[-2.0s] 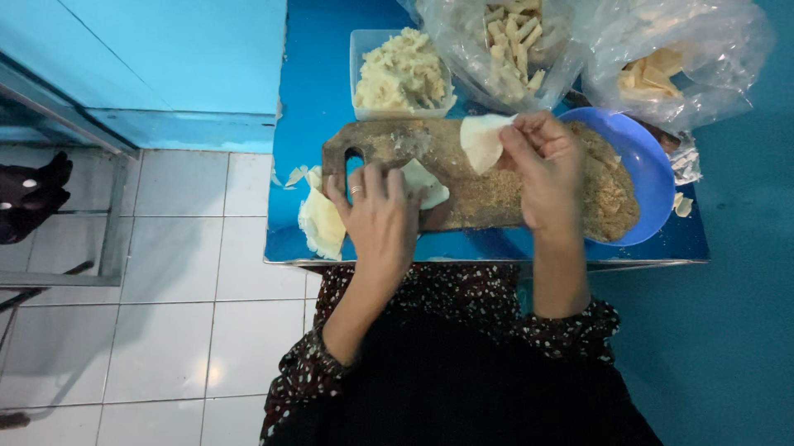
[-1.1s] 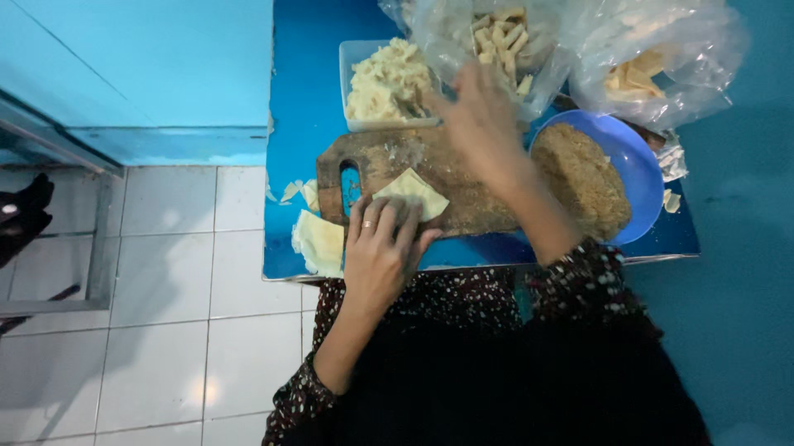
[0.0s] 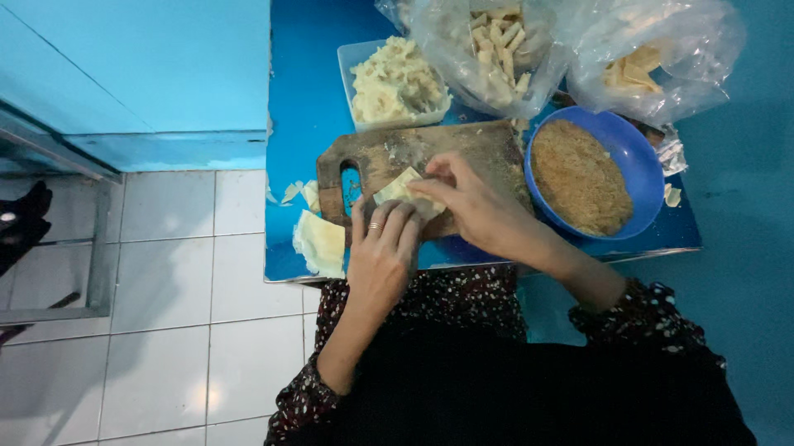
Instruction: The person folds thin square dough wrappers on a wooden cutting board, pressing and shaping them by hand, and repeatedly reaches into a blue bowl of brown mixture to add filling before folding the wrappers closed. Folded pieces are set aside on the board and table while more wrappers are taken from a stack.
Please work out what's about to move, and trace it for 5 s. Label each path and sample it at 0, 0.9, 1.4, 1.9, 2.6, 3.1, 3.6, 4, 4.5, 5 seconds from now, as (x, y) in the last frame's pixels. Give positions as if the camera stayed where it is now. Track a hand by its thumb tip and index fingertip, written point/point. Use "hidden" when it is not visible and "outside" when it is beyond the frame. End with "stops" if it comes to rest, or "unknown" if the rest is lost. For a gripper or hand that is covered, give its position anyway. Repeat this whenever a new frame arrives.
left hand: (416, 232)/(416, 213) (420, 223)/(410, 222) (374, 223)/(360, 216) (392, 214)/(369, 207) (395, 215)/(384, 215) (400, 212)/(398, 196) (385, 236)/(394, 217) (403, 216)/(394, 208) (398, 216)/(395, 209) (403, 202)/(392, 196)
right hand: (426, 227)/(408, 180) (561, 180)/(543, 162) (546, 202)/(553, 182) (419, 209)/(427, 198) (438, 213)/(451, 203) (434, 213)/(431, 202) (426, 236)/(418, 207) (420, 211)/(424, 201) (421, 217)/(422, 207) (419, 204)/(418, 189)

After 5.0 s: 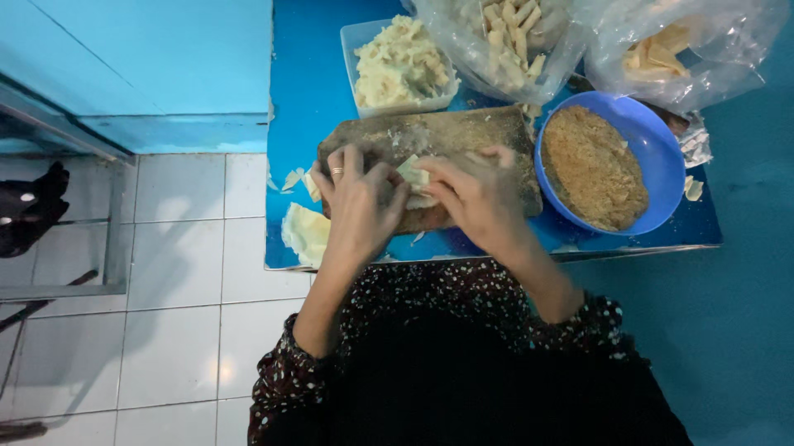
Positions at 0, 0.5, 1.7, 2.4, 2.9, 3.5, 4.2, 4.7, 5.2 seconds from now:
thin pale dough wrapper: (413, 176) (414, 169) (415, 155) hidden hidden hidden hidden hidden hidden
thin pale dough wrapper: (422, 202) (422, 202) (417, 185) (418, 181) (416, 180) (403, 177) (418, 180) (421, 181) (415, 174)
left hand: (405, 189)/(394, 183) (408, 185)/(403, 179) (406, 192)/(373, 160) (380, 172)/(383, 150) (400, 180)/(372, 152) (384, 186)/(373, 180) (404, 189)/(405, 177) (406, 190)/(405, 175) (409, 191)/(405, 186)
right hand: (422, 191)/(421, 176) (425, 187)/(422, 171) (416, 156)/(429, 141) (559, 155)/(561, 142) (562, 191)/(562, 182) (409, 192)/(413, 179) (439, 189)/(447, 179) (443, 182)/(453, 175) (431, 195)/(429, 182)

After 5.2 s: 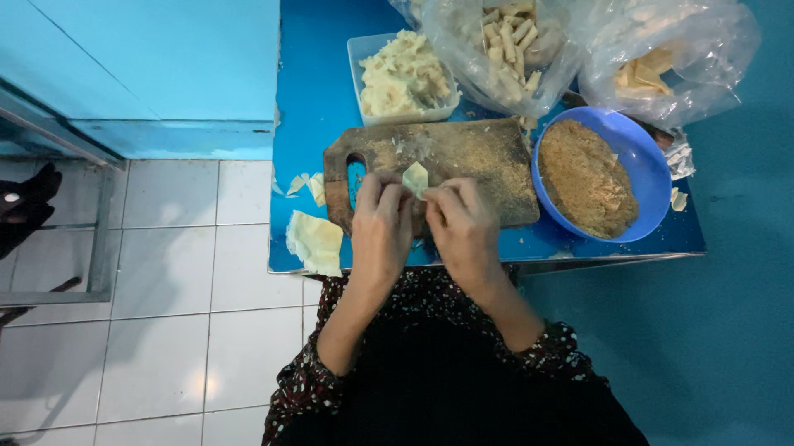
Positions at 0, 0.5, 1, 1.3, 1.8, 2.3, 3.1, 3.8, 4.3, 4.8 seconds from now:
thin pale dough wrapper: (416, 182) (415, 182) (410, 178) (412, 179) (411, 178) (412, 175) (409, 167) (413, 181) (430, 209) (440, 214)
left hand: (409, 198)/(405, 193) (402, 199)/(402, 189) (404, 189)/(396, 183) (396, 195)/(399, 189) (405, 188)/(398, 180) (407, 189)/(404, 184) (370, 197)/(387, 148) (403, 195)/(403, 170) (424, 224)/(423, 206) (433, 225)/(433, 209)
right hand: (430, 202)/(429, 190) (422, 224)/(422, 195) (422, 191)/(421, 176) (427, 202)/(425, 191) (415, 185)/(421, 178) (420, 189)/(423, 181) (418, 155)/(424, 138) (420, 191)/(423, 171) (447, 206)/(436, 193) (448, 208)/(438, 199)

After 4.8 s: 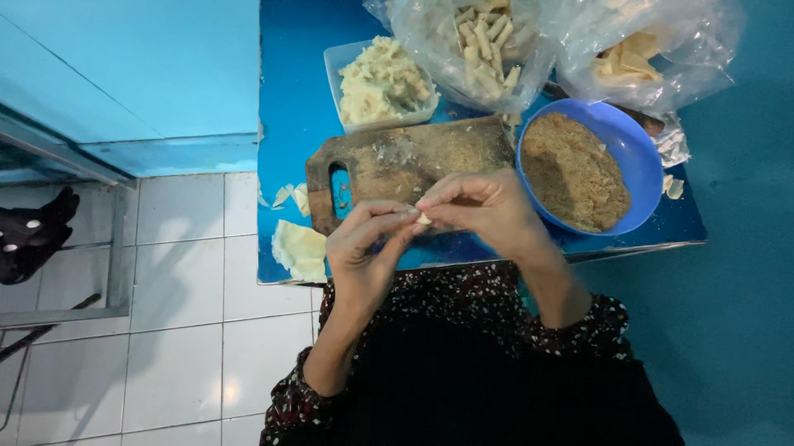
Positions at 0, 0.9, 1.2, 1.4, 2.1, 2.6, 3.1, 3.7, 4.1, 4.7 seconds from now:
thin pale dough wrapper: (423, 217) (417, 214) (402, 201) (455, 99) hidden hidden hidden hidden hidden hidden
pale dough wrapper with ragged edges: (299, 251) (299, 251) (299, 251) (299, 251) (309, 254) (489, 148) (456, 173) (400, 199) (413, 206) (409, 201)
left hand: (416, 228)/(415, 213) (412, 229)/(413, 211) (415, 206)/(381, 159) (383, 218)/(353, 173) (297, 242)/(287, 229) (291, 222)/(284, 212) (350, 222)/(341, 195) (378, 204)/(393, 202) (399, 210)/(403, 206) (403, 213)/(402, 213)
right hand: (432, 210)/(421, 202) (424, 212)/(418, 201) (422, 201)/(413, 182) (475, 97)/(473, 89) (301, 261)/(290, 207) (477, 160)/(486, 125) (459, 177)/(460, 140) (411, 201)/(408, 192) (420, 212)/(418, 204) (415, 230)/(422, 217)

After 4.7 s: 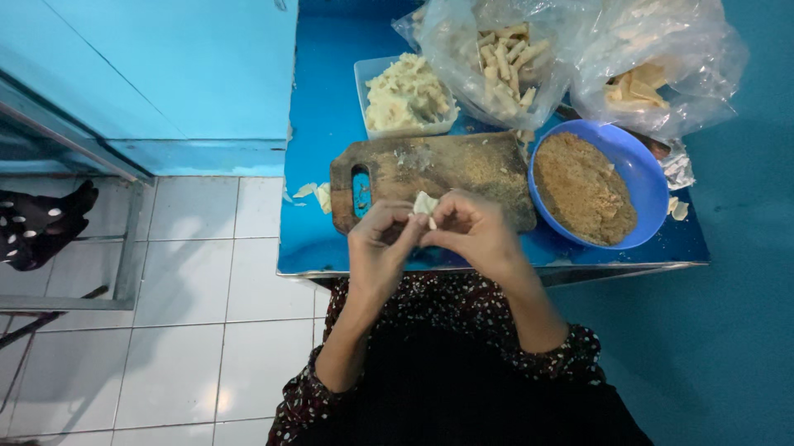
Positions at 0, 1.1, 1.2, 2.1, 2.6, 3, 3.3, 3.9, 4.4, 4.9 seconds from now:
left hand: (419, 220)/(418, 220) (411, 232)/(401, 217) (418, 222)/(403, 208) (418, 232)/(424, 203) (385, 243)/(396, 227) (396, 245)/(408, 229) (406, 241)/(416, 225) (434, 227)/(427, 205) (447, 237)/(428, 209) (445, 234)/(428, 206)
right hand: (428, 237)/(436, 225) (433, 227)/(432, 176) (435, 225)/(432, 175) (455, 149)/(445, 118) (428, 230)/(430, 219) (431, 223)/(430, 214) (429, 221)/(430, 214) (452, 197)/(445, 190) (451, 128)/(455, 122) (461, 123)/(452, 123)

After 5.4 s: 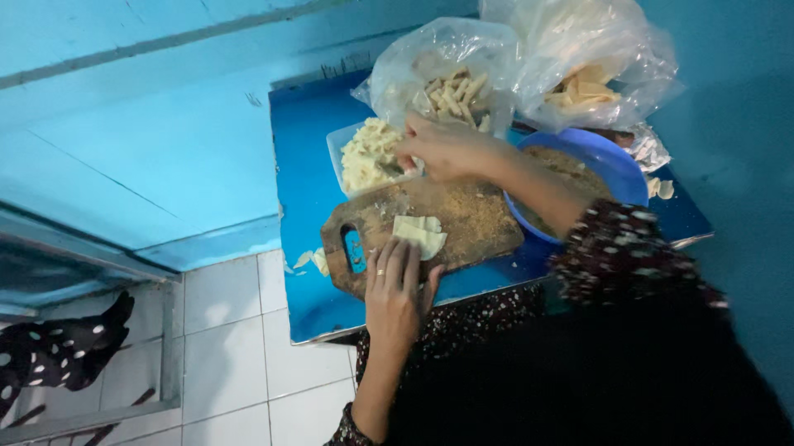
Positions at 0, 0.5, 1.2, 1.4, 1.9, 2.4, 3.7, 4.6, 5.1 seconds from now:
left hand: (438, 266)/(413, 245) (438, 269)/(415, 248) (437, 267)/(415, 247) (437, 268)/(415, 249) (411, 264)/(400, 257) (389, 260)/(375, 258) (399, 257)/(393, 252) (405, 278)/(397, 266) (397, 255)/(390, 246)
right hand: (431, 171)/(414, 166) (441, 228)/(396, 216) (440, 223)/(399, 208) (438, 257)/(409, 233) (523, 213)/(498, 194) (538, 223)/(518, 203) (434, 245)/(444, 230) (422, 264)/(414, 252) (414, 242)/(409, 236)

